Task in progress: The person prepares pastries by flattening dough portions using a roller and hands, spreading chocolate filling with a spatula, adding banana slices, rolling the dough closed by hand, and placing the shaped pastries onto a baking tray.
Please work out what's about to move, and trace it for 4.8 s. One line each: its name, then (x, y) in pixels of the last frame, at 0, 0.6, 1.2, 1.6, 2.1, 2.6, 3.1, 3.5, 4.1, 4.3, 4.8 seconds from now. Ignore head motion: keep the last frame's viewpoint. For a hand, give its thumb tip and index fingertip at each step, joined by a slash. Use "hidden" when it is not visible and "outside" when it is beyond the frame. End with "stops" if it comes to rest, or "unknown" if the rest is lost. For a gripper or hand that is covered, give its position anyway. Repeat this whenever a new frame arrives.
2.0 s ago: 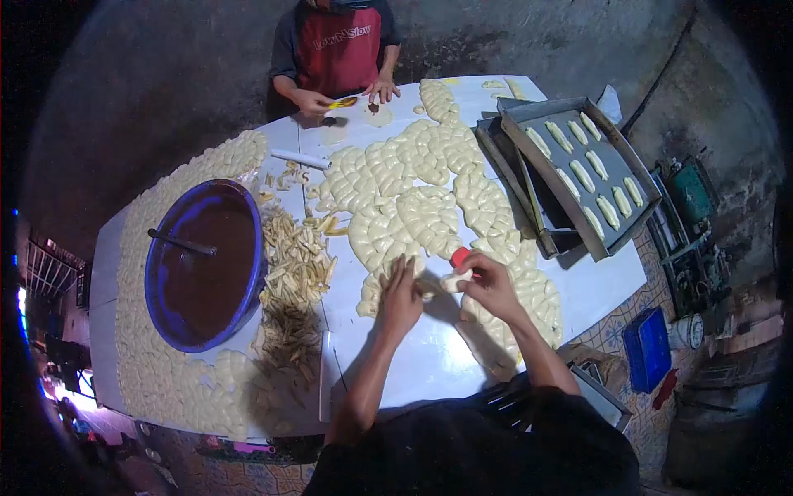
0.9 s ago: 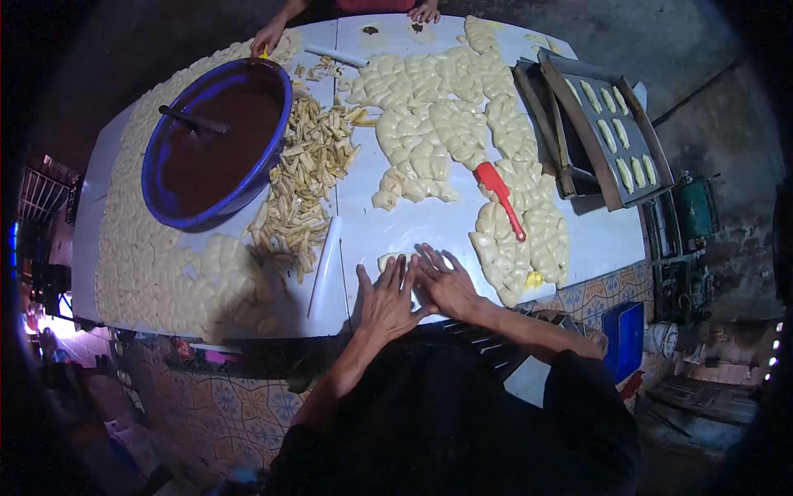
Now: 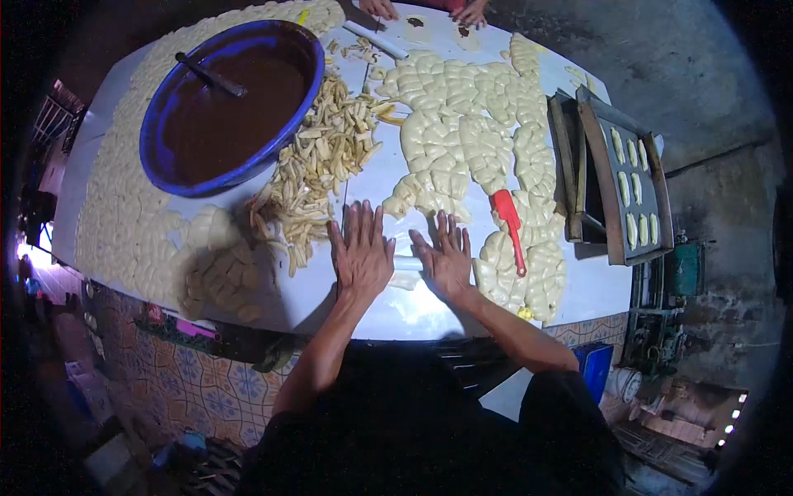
red spatula: (509, 226) (509, 226) (509, 226) (501, 215) (431, 143) (260, 147) (309, 151) (414, 286) (438, 249) (390, 156) (383, 155)
white rolling pin: (399, 263) (401, 243) (410, 253) (402, 229) (332, 266) (347, 263) (331, 268) (325, 271) (333, 266) (331, 263) (322, 261)
left hand: (391, 237)/(376, 205) (368, 245)/(372, 229) (409, 215)/(401, 183) (422, 238)/(441, 207) (342, 278)/(342, 252) (355, 294)/(347, 257) (337, 290)/(332, 265) (331, 286)/(326, 262) (337, 274)/(331, 249) (336, 274)/(331, 250) (329, 276)/(326, 254)
right hand: (422, 245)/(415, 228) (433, 257)/(434, 239) (441, 247)/(440, 227) (500, 214)/(509, 202) (442, 156)/(436, 142) (277, 146)/(277, 141) (329, 153)/(342, 156) (417, 298)/(409, 272) (456, 258)/(437, 246) (408, 166)/(402, 145) (342, 171)/(337, 161)

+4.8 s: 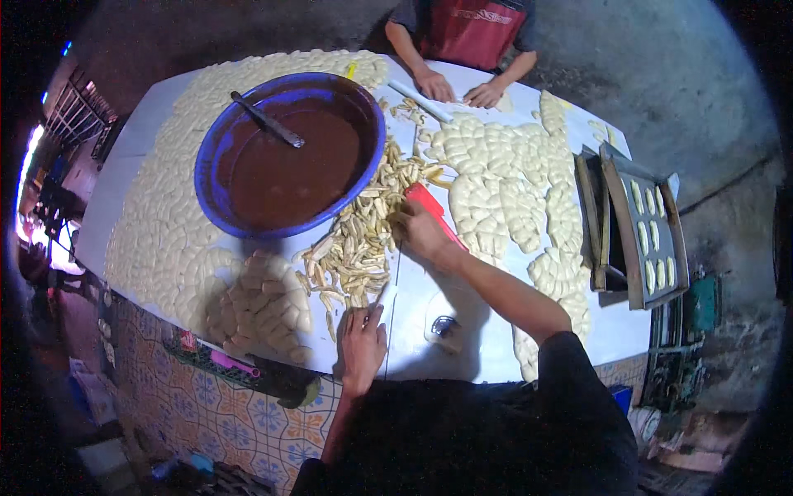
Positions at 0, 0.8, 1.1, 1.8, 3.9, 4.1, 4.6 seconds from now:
white rolling pin: (377, 310) (383, 312) (377, 331) stops
pale dough portion: (445, 322) (445, 322) (445, 322) (445, 321) (431, 325) (426, 361) (424, 359)
banana slice: hidden (403, 233) (445, 300) (443, 330) hidden hidden hidden
left hand: (382, 324)/(380, 304) (386, 326)/(385, 308) (423, 319)/(430, 302) (431, 342)/(433, 335) (428, 322)/(440, 305) (424, 360)/(435, 344) (430, 374)/(438, 346)
right hand: (397, 227)/(392, 217) (403, 232)/(402, 227) (446, 302)/(443, 295) (453, 346)/(453, 333) (462, 330)/(454, 305) (456, 366)/(446, 340) (527, 386)/(547, 359)

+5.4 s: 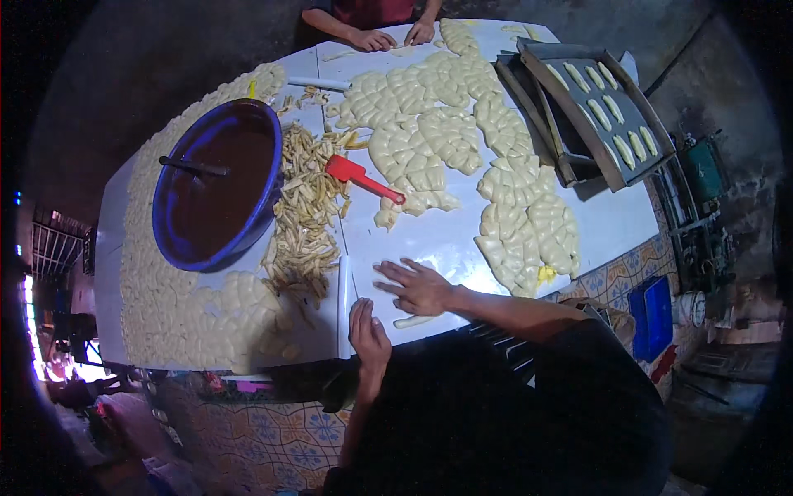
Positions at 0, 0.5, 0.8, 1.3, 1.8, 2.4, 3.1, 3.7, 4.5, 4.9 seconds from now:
white rolling pin: (344, 306) (344, 306) (344, 306) (344, 306) (344, 306) (344, 306) (345, 294) (406, 278) (412, 301) (406, 268)
pale dough portion: hidden (447, 200) (440, 201) (438, 182) (548, 146) (416, 283) stops
left hand: (380, 315)/(371, 298) (408, 332)/(408, 319) (411, 273)/(408, 248) (418, 206)/(416, 175) (429, 206)/(417, 174) (409, 287)/(401, 269) (390, 312)/(358, 286) (395, 264)/(377, 239) (377, 319)/(379, 303) (380, 247)/(360, 223)
right hand: (397, 300)/(384, 277) (434, 323)/(419, 311) (446, 211)/(442, 200) (442, 177)/(443, 174) (555, 144)/(572, 128) (423, 279)/(418, 267) (443, 292)/(434, 273) (434, 260)/(427, 244) (453, 294)/(446, 279) (429, 248)/(424, 231)

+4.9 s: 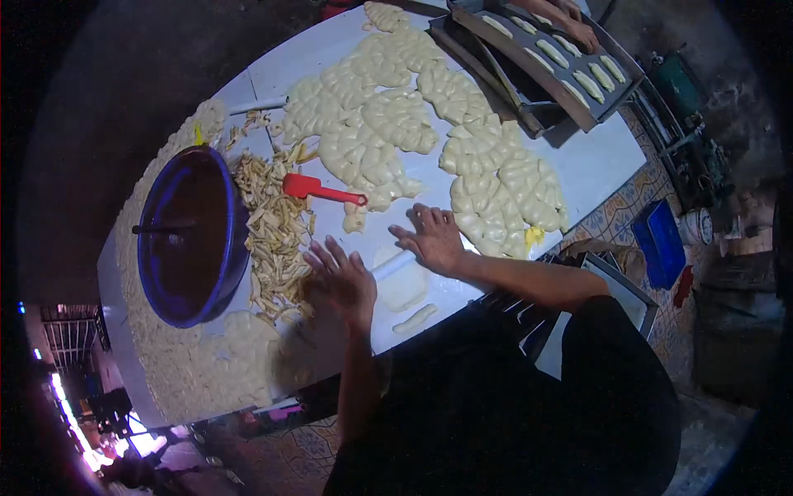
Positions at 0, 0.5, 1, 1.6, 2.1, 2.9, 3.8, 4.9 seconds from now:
red spatula: (321, 191) (321, 179) (215, 245) (220, 253) (421, 285) (374, 200) stops
white rolling pin: (384, 268) (350, 268) (358, 300) (363, 299) (349, 303) (340, 311) (338, 326) (338, 326)
banana slice: hidden hidden hidden hidden hidden (319, 240) (384, 268) hidden
left hand: (355, 253)/(329, 236) (380, 243)/(380, 210) (372, 318)/(354, 296) (376, 316)/(355, 295) (359, 311)/(336, 293) (351, 310)/(335, 298) (380, 275)/(377, 267) (389, 283)/(387, 270)
right hand: (402, 241)/(393, 225) (334, 177)/(336, 167) (236, 214)/(223, 223) (227, 236)/(232, 231) (433, 290)/(432, 267) (332, 233)/(325, 222) (399, 274)/(387, 265) (417, 277)/(403, 267)

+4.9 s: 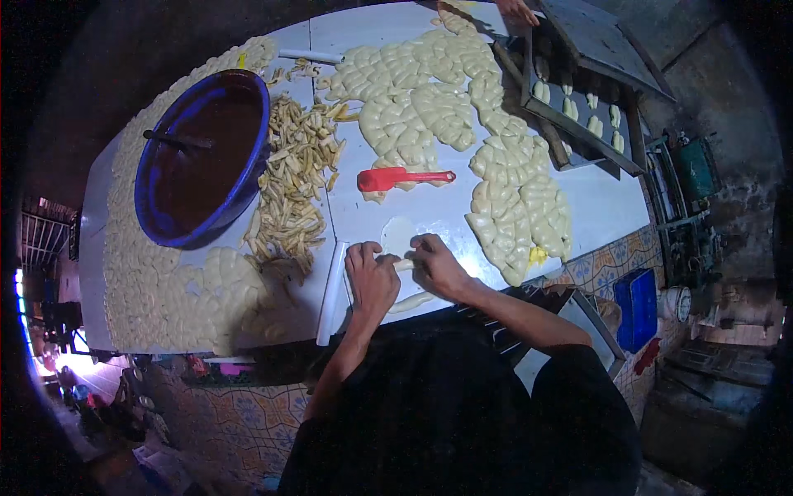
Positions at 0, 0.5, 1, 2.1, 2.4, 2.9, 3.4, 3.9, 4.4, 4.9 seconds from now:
pale dough portion: (410, 301) (410, 301) (410, 301) (396, 312) (391, 312) (592, 102) (591, 127) stops
pale dough portion: (400, 258) (402, 255) (400, 228) (395, 302) (389, 303) (597, 101) (597, 124) stops
left hand: (390, 263)/(392, 249) (398, 262)/(385, 233) (383, 220)/(355, 197) (380, 318)/(360, 279) (378, 301)/(374, 279) (389, 277)/(380, 258) (393, 278)/(383, 258) (368, 285)/(364, 269) (366, 289)/(359, 272) (391, 272)/(393, 259)
right hand: (419, 265)/(408, 251) (413, 262)/(415, 235) (400, 226)/(404, 195) (410, 313)/(391, 284) (403, 294)/(390, 297) (586, 105)/(585, 97) (537, 267)/(554, 243) (469, 292)/(473, 270) (387, 264)/(392, 226) (438, 184)/(439, 167)

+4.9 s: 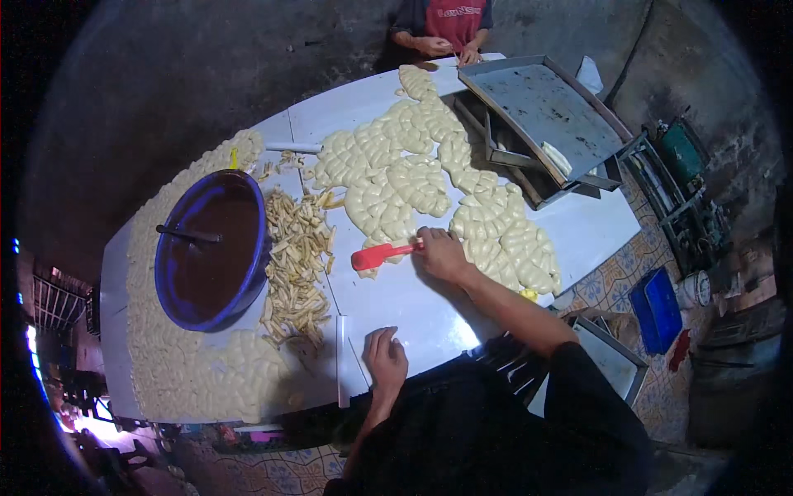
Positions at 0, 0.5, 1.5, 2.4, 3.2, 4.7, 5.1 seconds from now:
red spatula: (388, 253) (456, 204) (447, 206) stops
small dough piece: hidden (412, 247) (412, 220) (426, 318) stops
small dough piece: hidden hidden hidden (438, 259) (433, 258) (394, 330) (394, 330)
pale dough lump: hidden (368, 264) (368, 264) (368, 264) (366, 264) (354, 285) (348, 282)
pale dough strip: hidden hidden hidden hidden hidden (463, 242) (435, 250)
left hand: (392, 338)/(392, 327) (384, 314)/(383, 302) (393, 262)/(374, 239) (399, 267)/(389, 242) (387, 271)/(379, 248) (345, 276)/(352, 272) (347, 279)/(349, 266)
right hand: (421, 253)/(419, 237) (477, 232)/(477, 222) (424, 202)/(426, 204) (436, 264)/(433, 252) (441, 246)/(444, 235) (504, 221)/(501, 214) (391, 268)/(389, 252)

